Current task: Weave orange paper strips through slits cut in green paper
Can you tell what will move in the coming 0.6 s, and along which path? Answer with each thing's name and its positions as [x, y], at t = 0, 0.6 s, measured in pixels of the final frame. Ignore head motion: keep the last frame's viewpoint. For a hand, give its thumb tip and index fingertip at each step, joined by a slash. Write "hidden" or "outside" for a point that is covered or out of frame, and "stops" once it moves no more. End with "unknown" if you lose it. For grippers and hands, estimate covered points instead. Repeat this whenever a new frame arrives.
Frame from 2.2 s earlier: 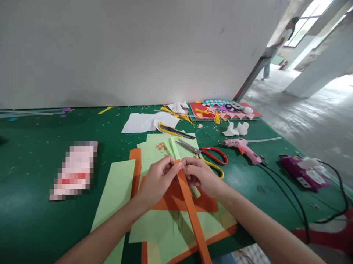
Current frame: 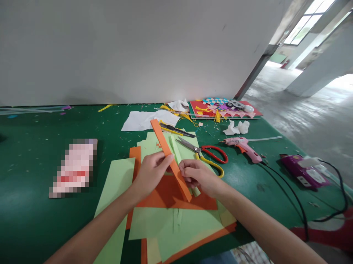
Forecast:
folded orange paper strip: [172, 161] [164, 146]

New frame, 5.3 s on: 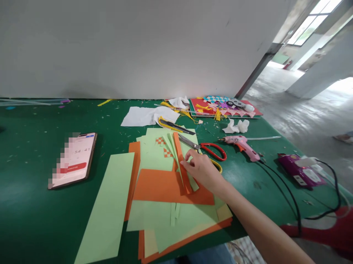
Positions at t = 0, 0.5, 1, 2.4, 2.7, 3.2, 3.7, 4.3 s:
folded orange paper strip: [182, 164] [184, 165] [181, 164] [176, 150] stops
orange paper strip: [133, 177] [133, 177] [133, 177] [143, 166] [155, 186] [166, 174] [168, 179] [162, 186]
right hand: [184, 162]/[187, 162] [184, 162]/[187, 162] [185, 159]/[182, 157] [166, 179]/[166, 159] [167, 175]/[176, 187] [177, 162]/[185, 176] [174, 163]/[179, 172] [175, 174]/[168, 162]

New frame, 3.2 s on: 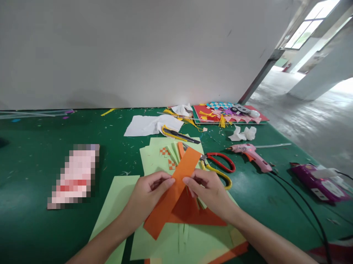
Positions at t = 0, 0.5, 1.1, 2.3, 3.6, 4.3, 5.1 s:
orange paper strip: [173, 191] [175, 198] [169, 205] [160, 223] [153, 224] [159, 236] [157, 241]
left hand: [175, 179]/[174, 188] [174, 175]/[183, 190] [180, 192]/[185, 199] [188, 213]/[185, 204] [183, 199]/[185, 203] [190, 202]/[192, 206] [188, 197]/[189, 207]
right hand: [185, 178]/[194, 194] [182, 179]/[187, 189] [184, 193]/[174, 178] [179, 197]/[174, 187] [175, 184]/[175, 189] [181, 185]/[186, 193] [181, 183]/[182, 192]

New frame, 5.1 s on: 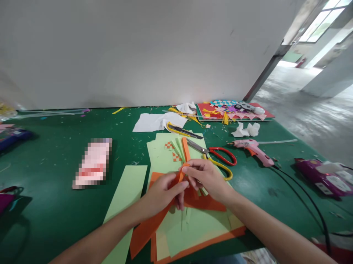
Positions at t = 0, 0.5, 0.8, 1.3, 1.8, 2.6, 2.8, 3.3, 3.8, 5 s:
orange paper strip: [162, 213] [158, 218] [158, 219] [157, 217] [181, 175] [170, 199] [165, 201] [165, 203] [165, 208] [167, 202]
left hand: [188, 180]/[189, 190] [187, 179]/[189, 194] [188, 180]/[192, 196] [186, 179]/[194, 193] [185, 180]/[187, 204] [173, 166]/[176, 177] [139, 144]/[131, 131] [154, 151]/[155, 142] [185, 179]/[185, 193] [185, 179]/[186, 196]
right hand: [182, 168]/[184, 177] [179, 171]/[183, 182] [180, 171]/[183, 182] [179, 172]/[184, 183] [180, 171]/[182, 183] [185, 163]/[192, 176] [187, 161]/[193, 172] [185, 163]/[190, 174] [180, 167]/[186, 179] [180, 169]/[188, 180]

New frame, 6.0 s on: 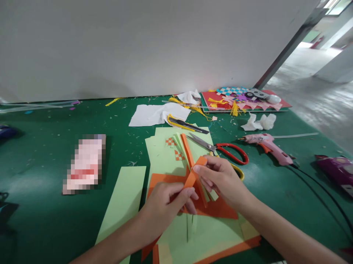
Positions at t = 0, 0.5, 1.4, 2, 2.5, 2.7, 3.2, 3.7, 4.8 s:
orange paper strip: [188, 184] [187, 181] [188, 180] [189, 185] [190, 182] [191, 183] [194, 175] [195, 173] [200, 169]
left hand: [192, 188]/[197, 204] [192, 187]/[195, 207] [192, 187]/[196, 211] [192, 189]/[194, 212] [193, 189]/[196, 210] [193, 189]/[195, 211] [193, 188]/[198, 211] [194, 190]/[199, 210] [194, 191]/[196, 212]
right hand: [194, 165]/[206, 179] [185, 179]/[194, 191] [186, 177]/[195, 189] [193, 168]/[208, 179] [186, 180]/[192, 195] [189, 175]/[200, 190] [186, 183]/[192, 195] [187, 179]/[195, 195] [191, 174]/[203, 186]

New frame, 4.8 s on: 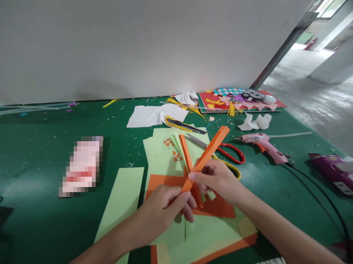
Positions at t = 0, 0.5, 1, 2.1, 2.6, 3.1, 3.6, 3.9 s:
orange paper strip: [197, 169] [197, 168] [198, 165] [199, 164] [204, 159] [202, 152] [201, 152] [208, 150]
left hand: [191, 191]/[194, 212] [191, 190]/[196, 213] [190, 189]/[195, 211] [190, 188]/[196, 213] [190, 189]/[196, 209] [186, 184]/[190, 208] [189, 187]/[192, 210] [189, 186]/[191, 212]
right hand: [188, 174]/[200, 186] [183, 186]/[193, 199] [186, 180]/[191, 191] [182, 184]/[191, 200] [186, 179]/[198, 196] [186, 183]/[188, 189] [187, 191]/[189, 194] [189, 185]/[192, 188]

